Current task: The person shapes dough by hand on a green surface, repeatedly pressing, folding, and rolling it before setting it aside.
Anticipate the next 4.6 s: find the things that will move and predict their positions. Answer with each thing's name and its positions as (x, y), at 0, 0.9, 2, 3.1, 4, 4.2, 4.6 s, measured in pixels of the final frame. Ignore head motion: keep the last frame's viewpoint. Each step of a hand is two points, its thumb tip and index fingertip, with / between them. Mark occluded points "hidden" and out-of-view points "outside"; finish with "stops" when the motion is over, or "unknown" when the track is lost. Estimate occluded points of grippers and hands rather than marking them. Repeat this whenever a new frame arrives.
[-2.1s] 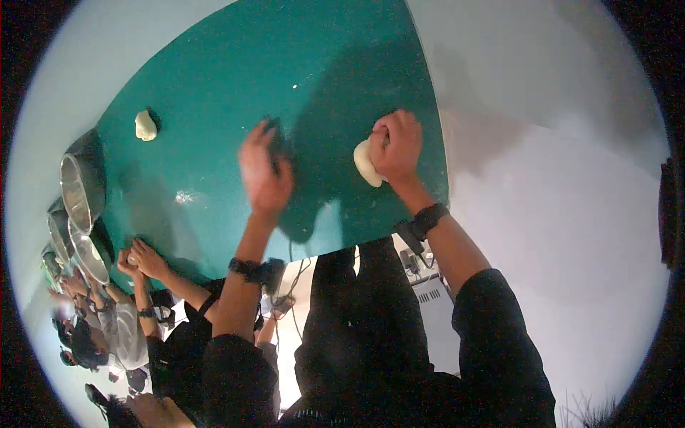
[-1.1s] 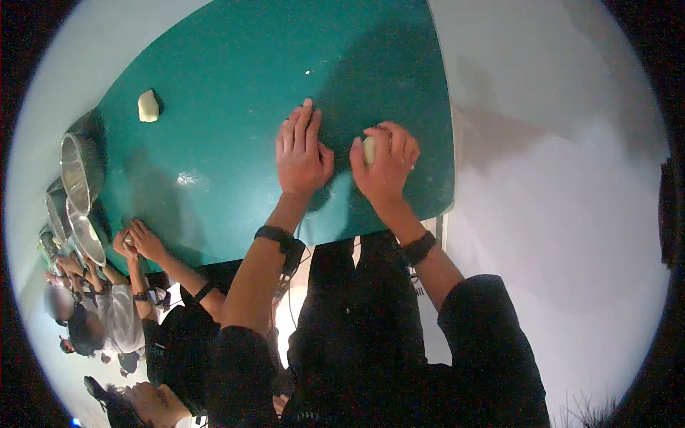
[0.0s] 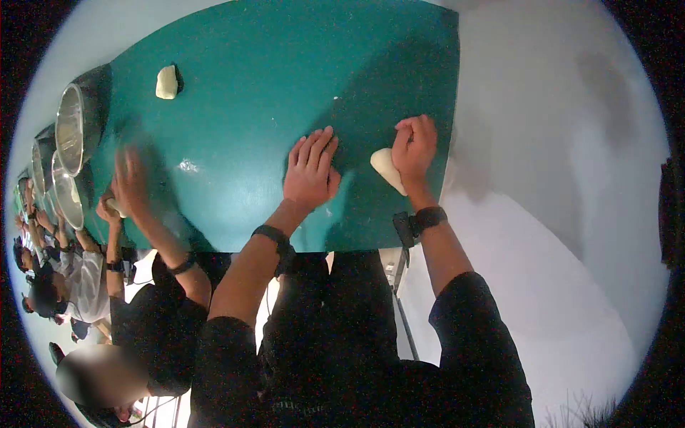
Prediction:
pale dough lump: (390, 169) (369, 190) (375, 178) (372, 171) (376, 204) (376, 203) (368, 199)
right hand: (400, 125)/(400, 125) (365, 171)/(373, 169) (381, 135)/(384, 133) (364, 159)/(370, 157) (401, 184)/(401, 181) (388, 212)/(396, 208) (385, 187)/(395, 193)

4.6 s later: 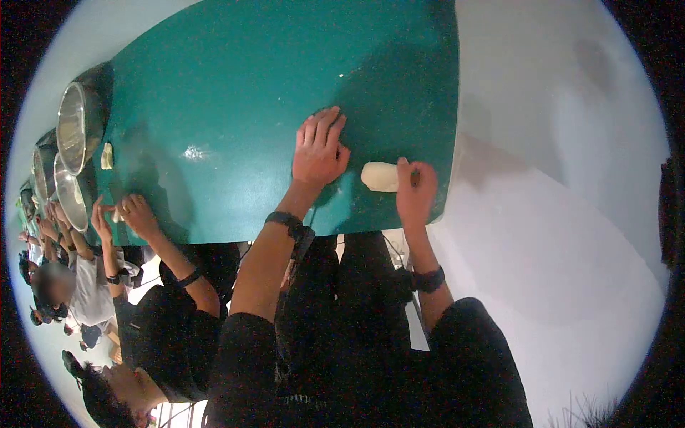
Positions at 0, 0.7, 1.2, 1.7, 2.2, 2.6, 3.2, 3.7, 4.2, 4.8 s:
pale dough lump: (381, 177) (374, 152) (372, 157) (372, 166) (370, 146) (371, 150) (372, 158) (363, 138) (371, 129) (353, 152)
right hand: (398, 163)/(408, 170) (376, 94)/(380, 111) (367, 113)/(378, 128) (370, 145)/(379, 152) (372, 101)/(380, 105) (368, 103)/(376, 108) (364, 143)/(370, 143) (373, 101)/(373, 99) (378, 79)/(380, 80) (357, 120)/(367, 121)

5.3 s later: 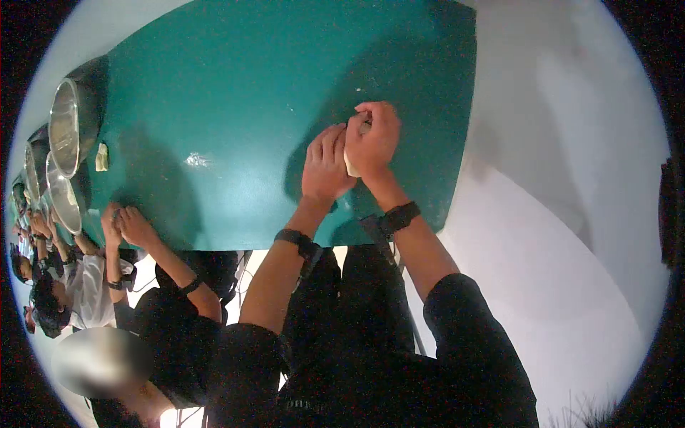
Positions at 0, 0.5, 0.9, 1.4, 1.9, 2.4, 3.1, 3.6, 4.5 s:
pale dough lump: (354, 160) (364, 135) (357, 155) (351, 161) (353, 152) (345, 134) (342, 187) (375, 149) (361, 162)
left hand: (353, 157)/(348, 128) (350, 158)/(345, 120) (339, 172)/(343, 149) (342, 146)/(343, 144) (352, 111)/(359, 104) (358, 82)/(362, 82) (357, 175)/(351, 174) (383, 137)/(380, 137) (357, 156)/(348, 156)
right hand: (356, 114)/(361, 109) (364, 87)/(365, 86) (372, 128)/(374, 124) (365, 170)/(363, 161) (425, 141)/(432, 133) (424, 141)/(430, 136) stops

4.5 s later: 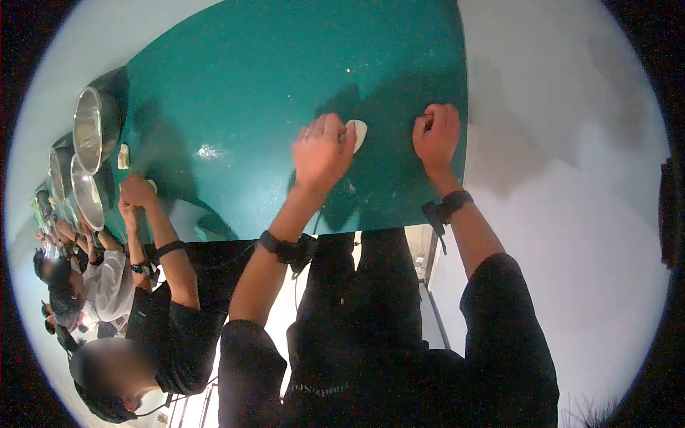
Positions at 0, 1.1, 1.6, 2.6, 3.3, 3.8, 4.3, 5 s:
pale dough lump: (354, 136) (361, 131) (324, 153) (329, 177) (324, 95) (346, 51) (344, 81) (340, 154)
left hand: (350, 130)/(340, 131) (403, 100)/(398, 105) (298, 119)/(299, 117) (340, 167)/(331, 150) (359, 79)/(357, 66) (365, 23)/(364, 14) (368, 52)/(363, 28) (303, 126)/(304, 123)

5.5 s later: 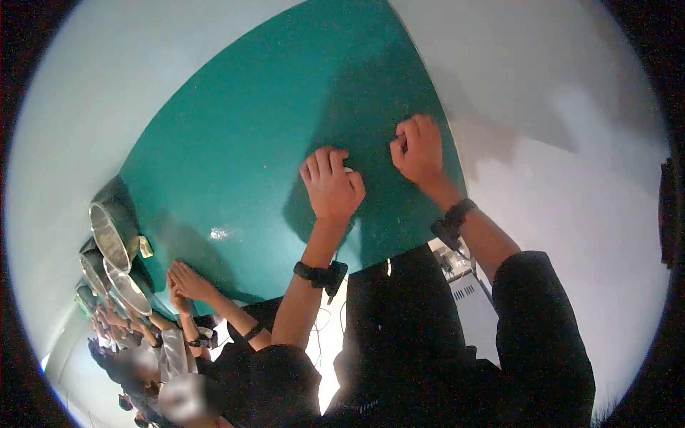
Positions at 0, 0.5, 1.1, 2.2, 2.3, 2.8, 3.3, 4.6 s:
pale dough lump: (346, 174) (330, 169) (342, 154) hidden hidden (335, 192) (343, 173) (345, 161)
left hand: (344, 171)/(343, 159) (355, 121)/(353, 117) (352, 99)/(350, 97) (356, 182)/(348, 176) (357, 176)/(350, 172) (365, 155)/(362, 149) (353, 127)/(352, 119) (342, 149)/(336, 136)

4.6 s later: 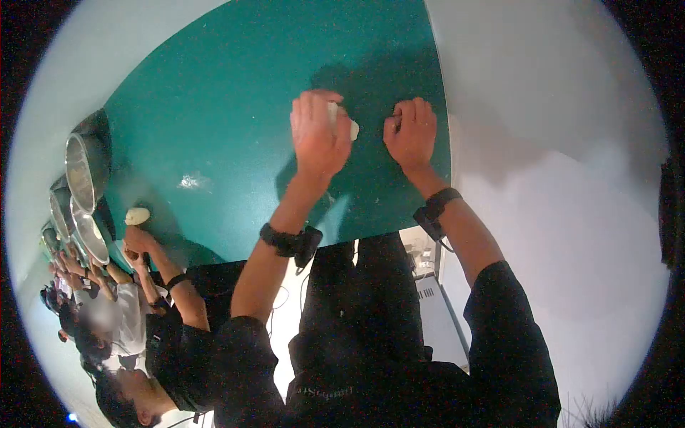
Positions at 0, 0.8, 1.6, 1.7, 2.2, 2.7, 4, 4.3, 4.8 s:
pale dough lump: (339, 122) (335, 90) (337, 78) (338, 78) (329, 78) (326, 75) (335, 79) (332, 110) (332, 113)
left hand: (339, 109)/(336, 95) (354, 43)/(351, 27) (367, 18)/(364, 3) (368, 16)/(364, 2) (347, 5)/(349, 1) (363, 59)/(352, 28) (370, 84)/(345, 45) (359, 148)/(339, 110) (335, 71)/(330, 40)

